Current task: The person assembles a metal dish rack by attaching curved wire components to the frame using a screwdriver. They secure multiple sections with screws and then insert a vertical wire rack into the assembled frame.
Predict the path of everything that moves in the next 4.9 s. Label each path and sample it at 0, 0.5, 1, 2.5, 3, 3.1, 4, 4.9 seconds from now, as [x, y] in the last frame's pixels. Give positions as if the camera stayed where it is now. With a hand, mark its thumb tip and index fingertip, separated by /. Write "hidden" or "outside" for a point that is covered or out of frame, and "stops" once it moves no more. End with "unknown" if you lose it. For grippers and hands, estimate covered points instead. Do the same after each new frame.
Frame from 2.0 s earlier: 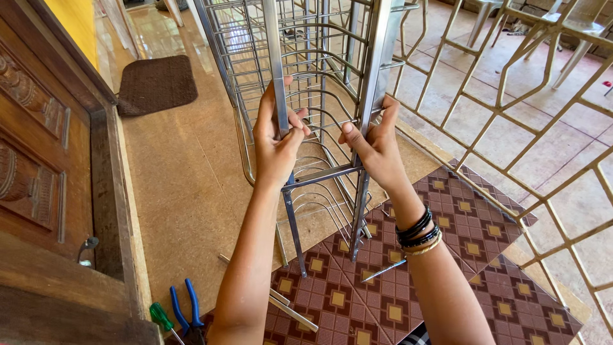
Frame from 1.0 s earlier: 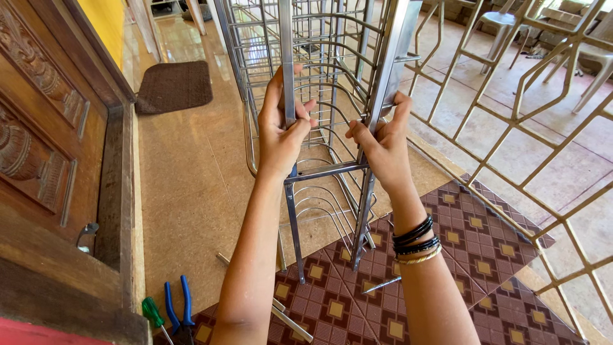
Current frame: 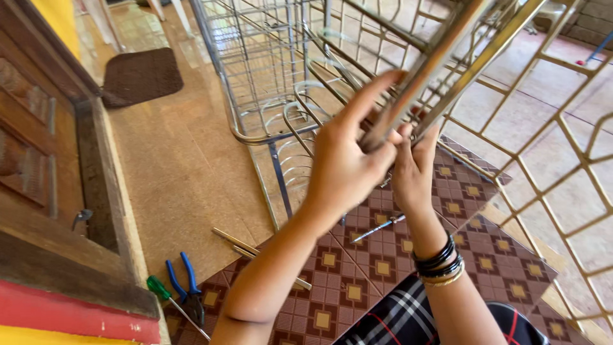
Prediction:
metal dish rack frame: [268, 96] [268, 96] [268, 96] [268, 96] [286, 93] [284, 94] [285, 89] [268, 96]
curved wire plate holder: [402, 81] [429, 131] [397, 129] [392, 143] stops
left hand: [396, 135]/[396, 83] [454, 186]/[444, 139] [433, 142]/[414, 114] [258, 190]/[260, 194] [244, 149]/[262, 139] [237, 144]/[254, 131] [243, 40]/[247, 44] [308, 15]/[308, 37]
right hand: [405, 128]/[415, 107] [442, 193]/[439, 192] [428, 165]/[425, 173] [347, 172]/[344, 164] [349, 172]/[343, 186] [349, 172]/[342, 186] [351, 136]/[338, 160] [338, 133]/[331, 158]

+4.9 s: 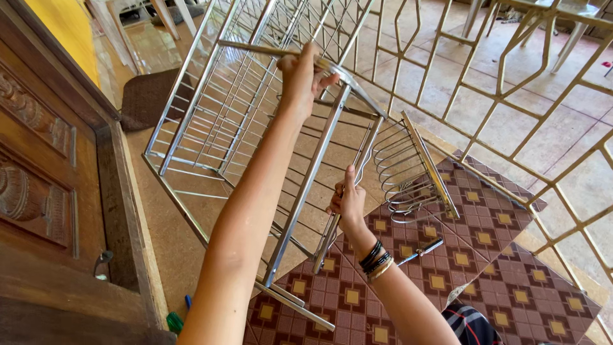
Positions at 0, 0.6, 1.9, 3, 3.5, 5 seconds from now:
metal dish rack frame: [273, 129] [248, 128] [174, 207] stops
left hand: [316, 46]/[316, 69] [314, 69]/[306, 76] [279, 206]/[280, 194] [287, 278]/[239, 245] [287, 271]/[241, 245] [280, 259]/[281, 261]
right hand: [352, 168]/[344, 194] [328, 181]/[320, 207] [330, 217]/[335, 211] [292, 280]/[308, 241] [296, 278]/[307, 243] [284, 324]/[294, 295]

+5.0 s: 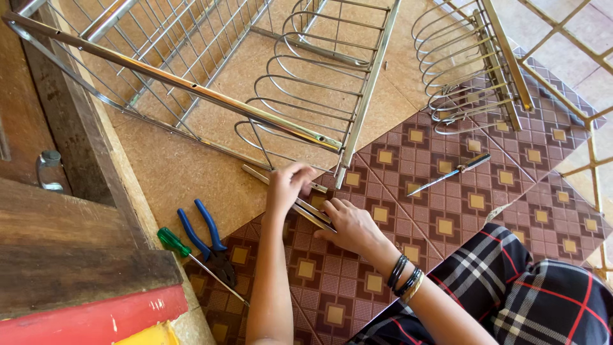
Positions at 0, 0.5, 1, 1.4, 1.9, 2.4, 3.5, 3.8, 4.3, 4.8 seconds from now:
short metal bar: [295, 200] [289, 198] [319, 192] [332, 183] [337, 184] [335, 178] [321, 164] [318, 167] [317, 171] [316, 175]
left hand: [311, 168]/[309, 171] [273, 157]/[272, 180] [306, 180]/[310, 176] [329, 173]/[336, 166] [334, 166]/[328, 153] [340, 178]/[330, 159] [327, 160]/[325, 147] [320, 157]/[320, 144] [317, 157]/[323, 146] [321, 154]/[324, 140]
right hand: [314, 235]/[324, 207] [321, 213]/[325, 201] [330, 189]/[336, 173] [332, 178]/[342, 160] [351, 179]/[345, 157] [354, 176]/[348, 156] [331, 160]/[337, 137] [332, 157]/[334, 140] [335, 159]/[336, 139] [326, 176]/[342, 154]

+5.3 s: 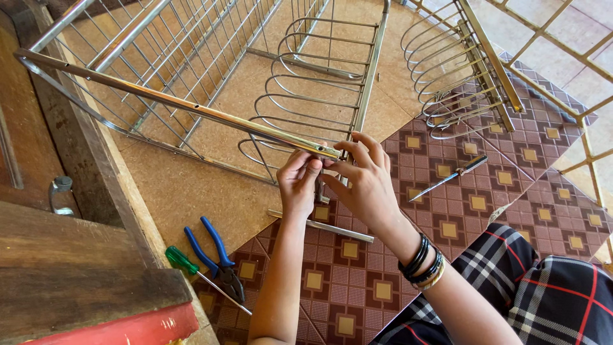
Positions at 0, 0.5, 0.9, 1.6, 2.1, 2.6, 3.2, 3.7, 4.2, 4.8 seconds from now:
short metal bar: [319, 182] [320, 179] [323, 177] [322, 166] [324, 143] [310, 139] [317, 149] [318, 164] [336, 167] [318, 165]
small screw: [378, 78] [378, 78] [378, 78] [378, 78] [378, 78] [382, 84] [389, 99] hidden hidden hidden
left hand: [319, 161]/[320, 145] [320, 161]/[322, 145] [309, 154]/[321, 131] [305, 138]/[315, 136] [309, 130]/[320, 129] [311, 131]/[323, 136] [315, 139]/[321, 133] [326, 155]/[322, 142] [342, 171]/[341, 161] [327, 166]/[327, 153]
right hand: [326, 181]/[329, 165] [326, 178]/[331, 165] [326, 179]/[332, 166] [386, 132]/[384, 127] [377, 82]/[379, 70] [375, 78]/[374, 75] [398, 92]/[394, 85] [338, 129]/[329, 117] [336, 143]/[321, 130] [334, 142]/[325, 136]

